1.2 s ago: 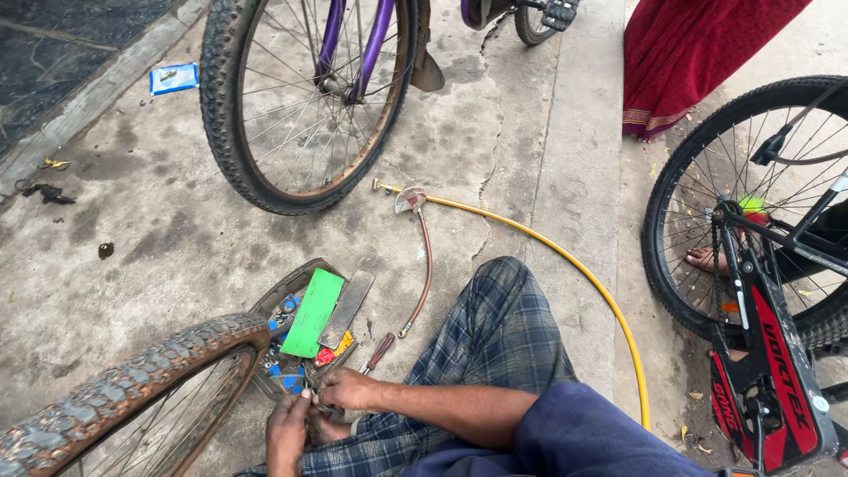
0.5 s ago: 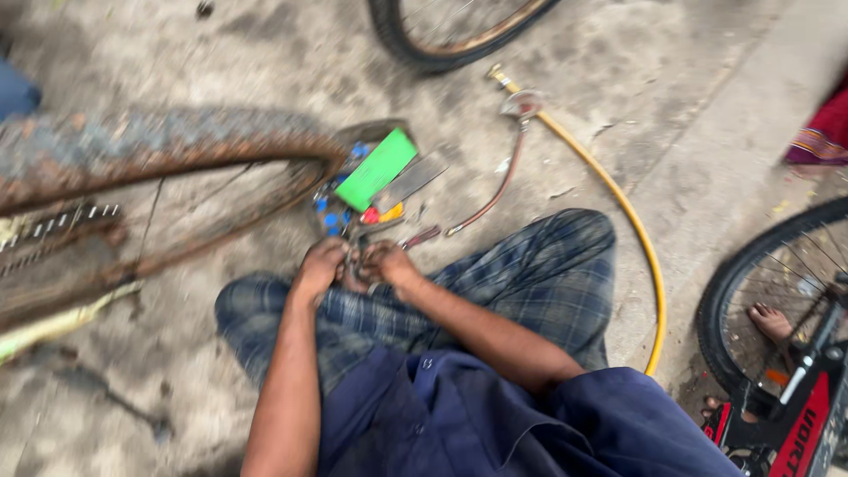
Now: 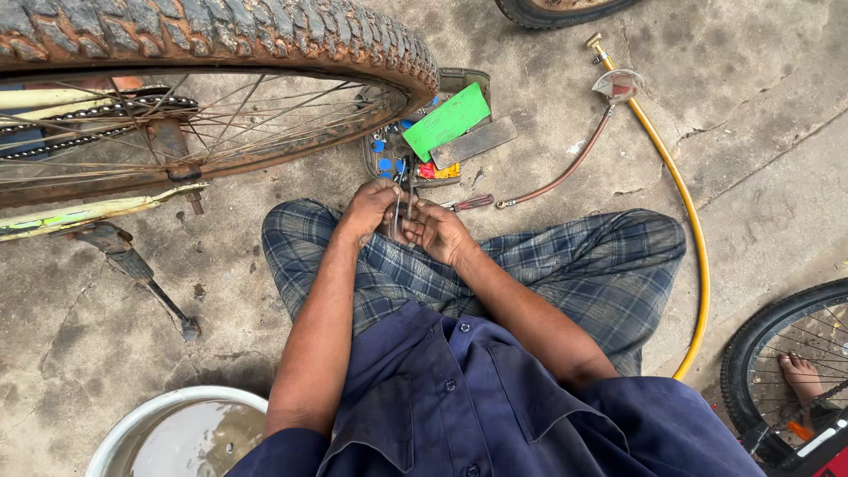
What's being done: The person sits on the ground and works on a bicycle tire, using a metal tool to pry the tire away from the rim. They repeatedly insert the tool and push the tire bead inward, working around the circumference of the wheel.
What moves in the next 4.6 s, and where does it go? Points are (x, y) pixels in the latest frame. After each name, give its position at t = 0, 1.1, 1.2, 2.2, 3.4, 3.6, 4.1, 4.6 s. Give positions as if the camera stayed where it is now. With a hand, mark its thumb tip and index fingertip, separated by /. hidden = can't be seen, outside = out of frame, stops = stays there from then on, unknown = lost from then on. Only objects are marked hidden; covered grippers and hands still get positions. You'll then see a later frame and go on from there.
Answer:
metal scissors: (404, 212) (446, 226) (445, 229) (450, 218) (433, 159) stops
small rubber patch: hidden (418, 172) (421, 175) (435, 190) hidden hidden hidden (404, 205)
left hand: (395, 191)/(401, 195) (410, 171)/(420, 160) (414, 178)/(420, 165) (428, 190)/(430, 186) (413, 187)/(427, 174) (412, 190)/(423, 181) (424, 204)/(430, 199) (395, 240)/(398, 228)
right hand: (420, 204)/(409, 202) (451, 260)/(440, 266) (448, 259)/(439, 266) (449, 243)/(450, 257) (431, 203)/(439, 194) (427, 205)/(436, 193) (447, 200)/(452, 193) (747, 399)/(712, 394)

